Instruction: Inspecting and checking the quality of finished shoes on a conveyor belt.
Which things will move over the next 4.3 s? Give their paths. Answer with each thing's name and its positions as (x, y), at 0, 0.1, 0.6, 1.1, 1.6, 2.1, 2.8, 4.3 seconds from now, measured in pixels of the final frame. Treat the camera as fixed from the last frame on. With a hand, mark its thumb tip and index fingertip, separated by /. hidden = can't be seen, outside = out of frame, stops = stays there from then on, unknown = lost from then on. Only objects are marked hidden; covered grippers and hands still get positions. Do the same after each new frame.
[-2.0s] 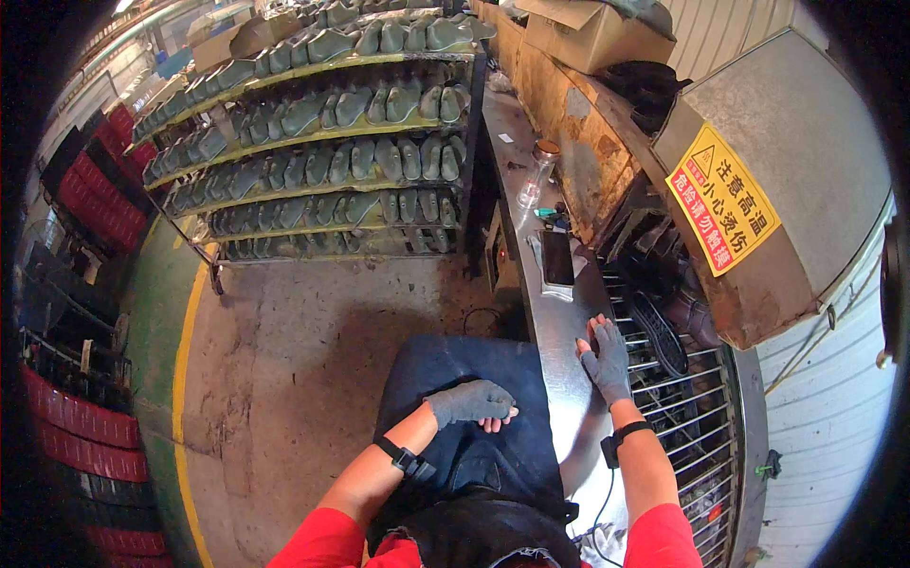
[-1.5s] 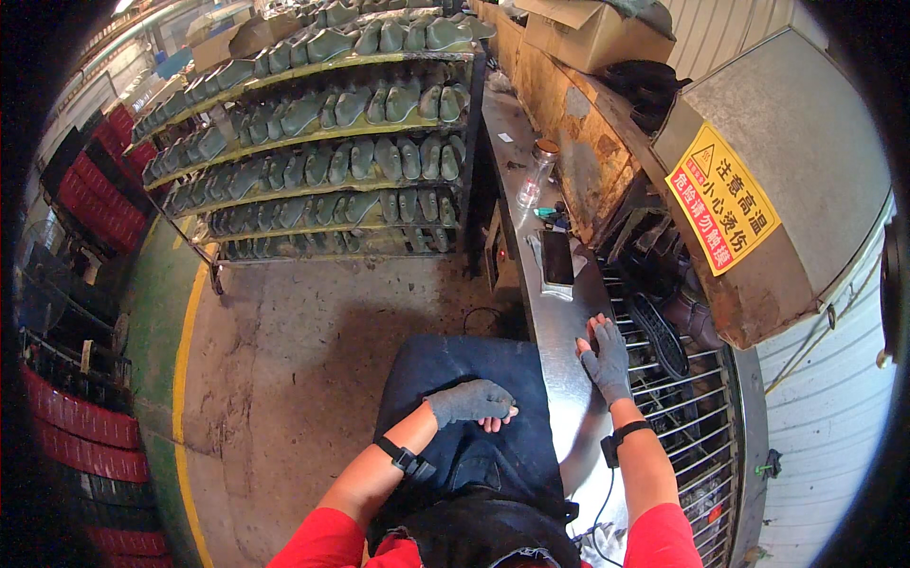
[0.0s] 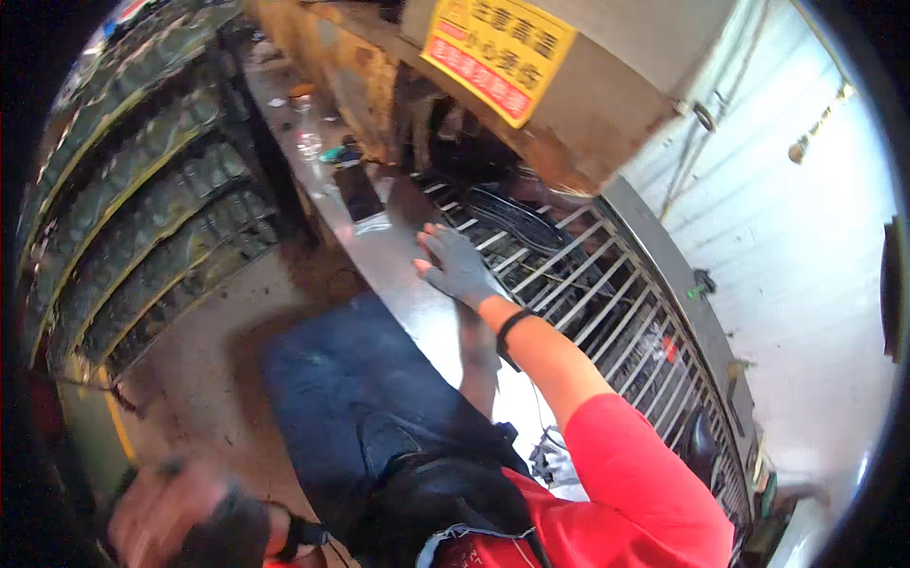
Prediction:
left hand: (161, 457)/(155, 472) (177, 439)/(169, 450) (197, 491)/(179, 495) (206, 538)/(182, 537) (228, 538)/(202, 532) (256, 540)/(232, 533) (278, 542)/(260, 535) (320, 534)/(304, 523)

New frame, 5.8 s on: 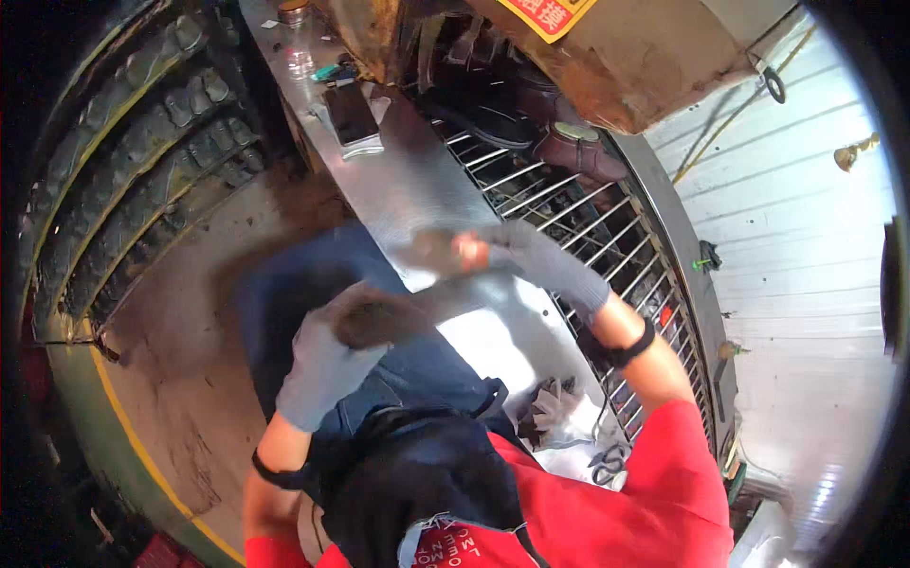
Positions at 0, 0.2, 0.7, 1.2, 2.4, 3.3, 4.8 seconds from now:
black rubber sole: (412, 310) (364, 327) (367, 328) (363, 338) (363, 338) (356, 329) (259, 284)
brown leather ankle boot: (580, 152) (580, 152) (575, 203) (579, 211) (541, 264) (441, 307) (313, 370)
left hand: (388, 328)/(382, 302) (364, 353)/(370, 342) (367, 348)/(371, 334) (147, 470)/(165, 417) (289, 295)/(307, 251) (329, 254)/(330, 232) (251, 288)/(274, 229)
right hand: (475, 259)/(463, 250) (533, 147)/(545, 111) (592, 233)/(574, 216) (580, 211)/(613, 201) (566, 272)/(549, 256) (485, 254)/(430, 274) (377, 312)/(350, 343)

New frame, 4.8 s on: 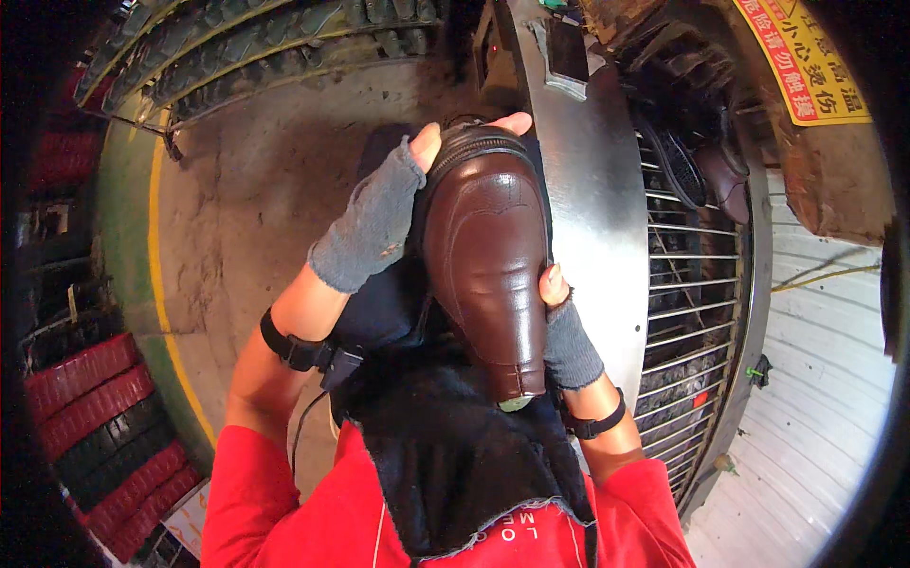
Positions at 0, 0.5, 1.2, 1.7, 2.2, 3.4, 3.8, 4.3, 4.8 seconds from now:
black rubber sole: (469, 145) (424, 176) (522, 170) (447, 87) (479, 203) (450, 320) (459, 227) (459, 215) (577, 274)
brown leather ankle boot: (491, 263) (421, 297) (594, 307) (292, 70) (473, 274) (447, 154) (459, 91) (470, 59) (648, 165)
left hand: (472, 141)/(507, 109) (330, 273)/(361, 114) (494, 269)/(504, 157) (509, 153)/(430, 50) (489, 296)/(441, 180) (409, 351)/(435, 289) (454, 219)/(445, 159) (448, 212)/(449, 145) (441, 254)/(438, 189)
right hand: (544, 247)/(478, 262) (471, 274)/(485, 304) (583, 234)/(618, 148) (517, 346)/(563, 216) (593, 300)/(558, 258) (486, 353)/(478, 293) (476, 221)/(490, 188) (463, 194)/(472, 140) (696, 229)/(573, 168)

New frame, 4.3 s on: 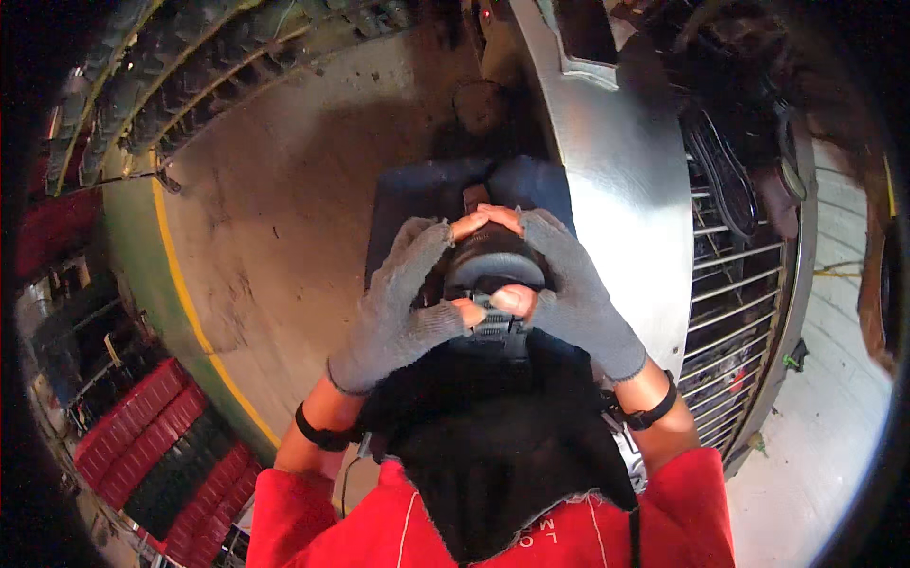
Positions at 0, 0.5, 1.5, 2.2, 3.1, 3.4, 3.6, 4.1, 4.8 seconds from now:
black rubber sole: (493, 291) (618, 372) (489, 293) (635, 266) hidden hidden hidden (691, 371) (691, 371)
brown leather ankle boot: (483, 227) (579, 528) outside (699, 334) (723, 412) stops
black rubber sole: (718, 168) (718, 168) (718, 168) (718, 168) (707, 189) (647, 307) (509, 263) (483, 264) (494, 267)
brown leather ankle boot: (776, 196) (776, 196) (776, 196) (776, 196) (776, 196) (776, 196) (776, 196) (762, 215) (724, 282)
left hand: (481, 321)/(469, 226) (481, 397)/(466, 308) (377, 405)/(464, 303) (491, 316)/(510, 239) (485, 326)/(491, 267) (591, 338)/(625, 282) (500, 300)/(510, 259) (470, 274)/(469, 252) (460, 268)/(455, 229)
right hand: (496, 303)/(496, 209) (739, 428)/(630, 321) (456, 464)/(527, 341) (719, 331)/(699, 303) (698, 264)/(713, 239) (751, 295)/(692, 262) (705, 207)/(722, 167) (757, 234)/(770, 206) (732, 290)/(724, 271)

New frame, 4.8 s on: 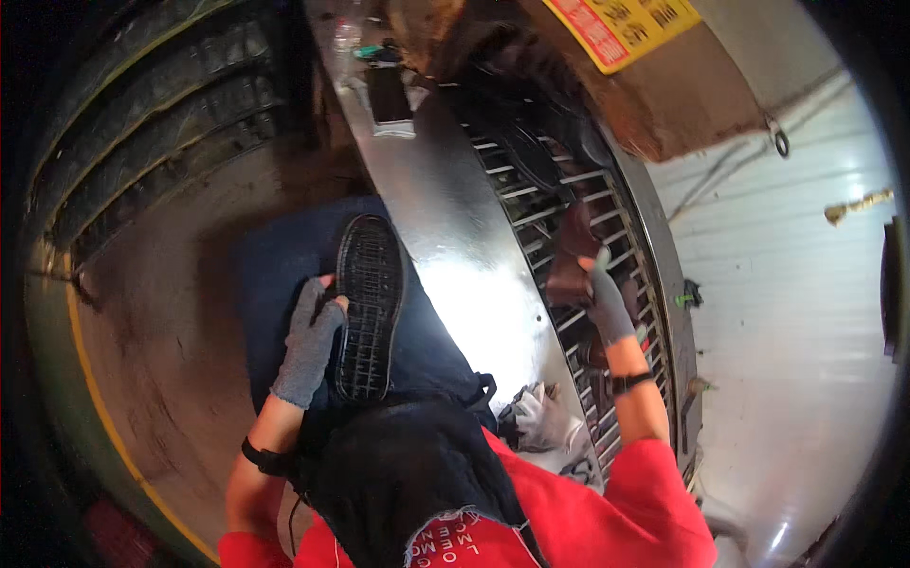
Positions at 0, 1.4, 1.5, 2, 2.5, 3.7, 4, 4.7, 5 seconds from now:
black rubber sole: (367, 307) (331, 269) (323, 238) (319, 197) (309, 205) (373, 235) (284, 200) (328, 229) (346, 299)
brown leather ankle boot: (573, 260) (439, 272) (411, 274) (355, 294) (348, 299) (392, 325) (310, 261) (381, 260) (385, 305)
left hand: (335, 300)/(328, 279) (265, 184)/(319, 155) (264, 163)/(320, 137) (274, 171)/(345, 149) (301, 231)/(327, 176) (400, 332)/(383, 223) (369, 255)/(296, 157) (394, 303)/(312, 205) (345, 330)/(364, 297)
right hand: (582, 261)/(572, 254) (501, 243)/(419, 268) (474, 243)/(395, 270) (425, 265)/(376, 282) (413, 286)/(376, 297) (395, 297)/(391, 184) (467, 366)/(419, 213) (451, 363)/(415, 279) (398, 246)/(376, 201)

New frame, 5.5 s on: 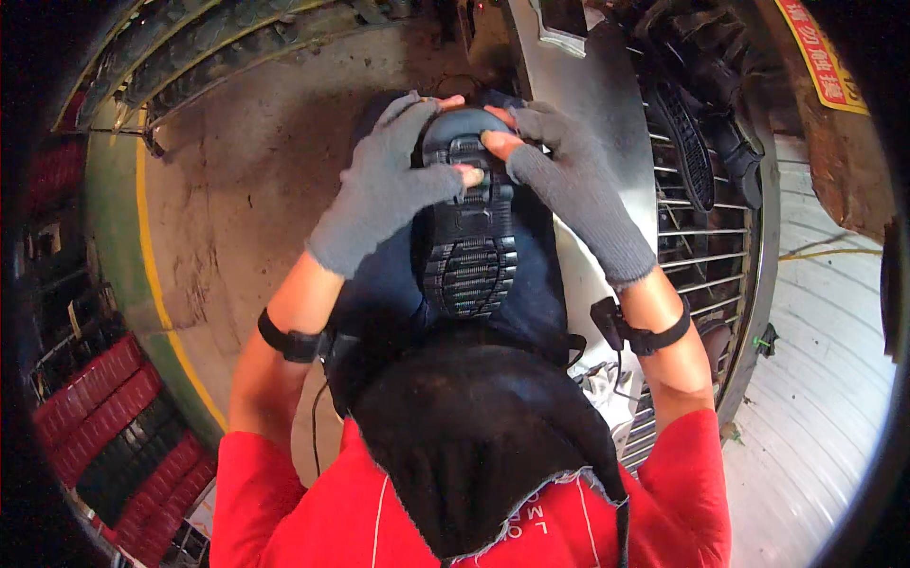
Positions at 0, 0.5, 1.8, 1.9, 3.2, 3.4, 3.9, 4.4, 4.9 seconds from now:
black rubber sole: (468, 220) (490, 224) (547, 179) (535, 176) (444, 92) (421, 246) (587, 232) hidden hidden
brown leather ankle boot: (509, 213) (471, 146) (529, 292) (528, 294) (475, 240) (500, 275) (626, 270) (714, 327) hidden
black rubber sole: (685, 148) (685, 148) (685, 148) (685, 148) (685, 148) (685, 148) (685, 148) (685, 148) (689, 246)
left hand: (467, 178)/(453, 108) (468, 269)/(466, 197) (459, 293)/(456, 256) (455, 300)/(463, 278) (437, 218)/(402, 92) (391, 88)/(441, 54) (545, 201)/(566, 130) (411, 180)/(429, 164) (521, 260)/(558, 170)
right hand: (499, 148)/(500, 119) (516, 260)/(525, 205) (658, 250)/(600, 175) (656, 258)/(585, 186) (532, 204)/(474, 158) (493, 181)/(440, 178) (669, 277)/(631, 251) (679, 281)/(701, 267) (692, 237)/(704, 200)

